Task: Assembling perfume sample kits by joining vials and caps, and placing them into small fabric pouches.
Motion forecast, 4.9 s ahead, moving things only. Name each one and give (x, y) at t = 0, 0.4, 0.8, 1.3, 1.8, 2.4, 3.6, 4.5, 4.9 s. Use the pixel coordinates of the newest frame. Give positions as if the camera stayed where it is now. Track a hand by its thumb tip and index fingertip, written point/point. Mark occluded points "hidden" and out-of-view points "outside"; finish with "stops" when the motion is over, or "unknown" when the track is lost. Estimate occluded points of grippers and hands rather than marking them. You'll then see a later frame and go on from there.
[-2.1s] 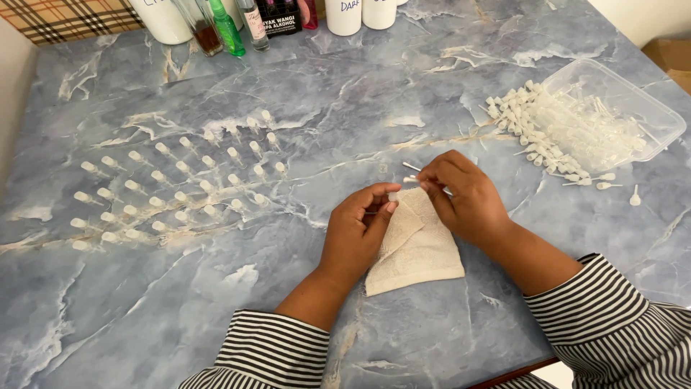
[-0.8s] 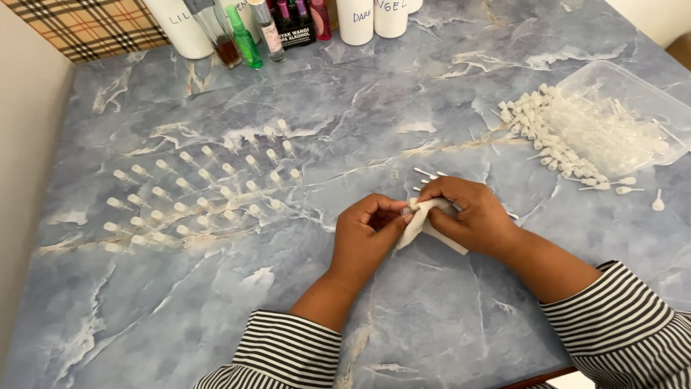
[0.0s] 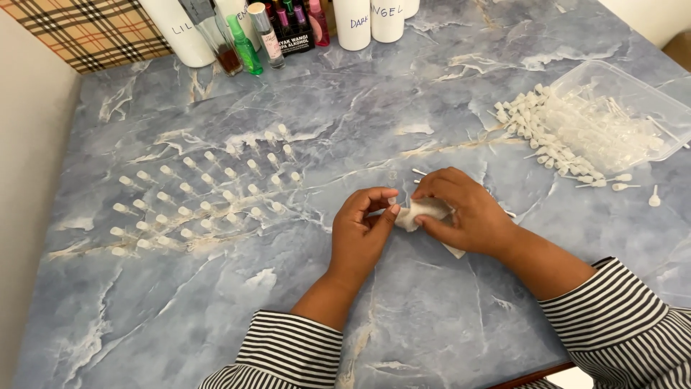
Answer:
white vial cap with wand: (391, 205) (393, 210) (401, 161) (390, 169) (389, 162) (401, 150) (403, 152) (402, 158) (393, 157)
small clear vial: (393, 179) (393, 179) (394, 172) (389, 179) (390, 173) (399, 166) (399, 167) (400, 168) (392, 167)
left hand: (395, 205)/(393, 194) (405, 206)/(396, 186) (396, 190)/(390, 163) (393, 187)/(393, 172) (395, 181)/(392, 168) (395, 169)/(404, 177) (392, 170)/(399, 167) (394, 174)/(396, 163) (386, 179)/(387, 160)
right hand: (416, 217)/(416, 200) (403, 204)/(400, 196) (406, 164)/(402, 157) (397, 176)/(394, 172) (399, 192)/(387, 157) (395, 183)/(401, 142) (402, 172)/(406, 144) (396, 176)/(404, 141) (391, 174)/(393, 153)

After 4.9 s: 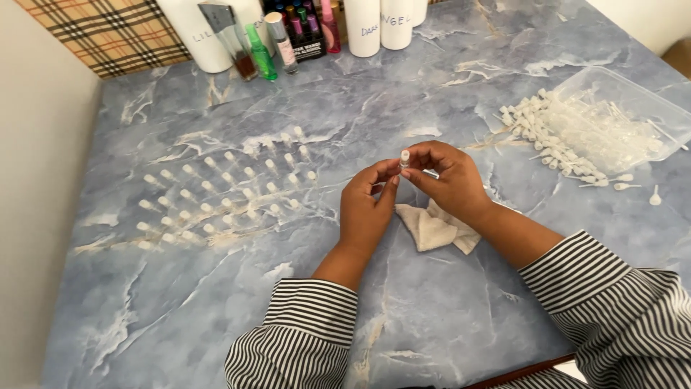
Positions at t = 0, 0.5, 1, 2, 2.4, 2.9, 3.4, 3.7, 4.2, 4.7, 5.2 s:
white vial cap with wand: (405, 156) (325, 185) (309, 195) stops
small clear vial: (404, 165) (327, 193) (313, 202) stops
left hand: (397, 177)/(399, 159) (368, 243)/(316, 199) (358, 242)/(313, 208) (363, 253)/(321, 219) (374, 249)/(333, 203) (443, 192)/(428, 159) (439, 188)/(432, 159) (443, 193)/(435, 161) (447, 186)/(438, 152) (538, 119)/(543, 105) (568, 100)/(569, 105)
right hand: (402, 173)/(404, 153) (330, 196)/(328, 180) (320, 205)/(313, 192) (340, 198)/(328, 179) (441, 149)/(439, 136) (428, 193)/(424, 176) (422, 186)/(422, 184) (424, 190)/(425, 186) (436, 171)/(428, 170) (609, 66)/(605, 63) (589, 99)/(574, 91)

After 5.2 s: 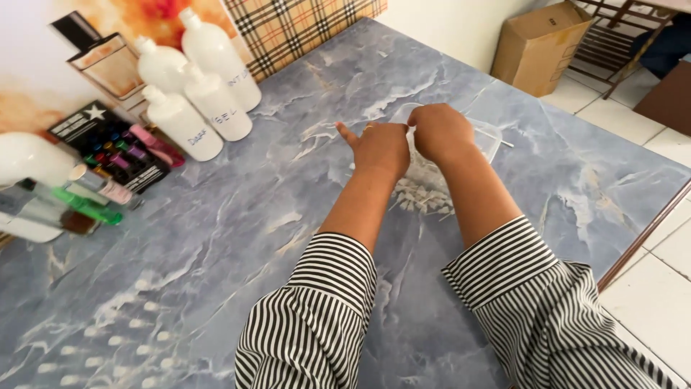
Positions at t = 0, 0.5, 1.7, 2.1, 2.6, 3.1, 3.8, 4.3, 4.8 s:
small clear vial: hidden hidden hidden hidden hidden hidden (387, 126) (299, 241) (279, 267)
left hand: (397, 147)/(404, 148) (397, 145)/(403, 151) (397, 144)/(403, 147) (399, 142)/(405, 136) (394, 151)/(403, 146) (392, 140)/(403, 144) (382, 136)/(394, 112) (297, 246)/(290, 230) (275, 275)/(267, 263)
right hand: (423, 131)/(410, 126) (420, 138)/(413, 134) (429, 147)/(412, 145) (427, 147)/(411, 139) (420, 149)/(409, 142) (409, 144)/(406, 142) (400, 130)/(389, 127) (303, 250)/(293, 231) (280, 269)/(270, 248)

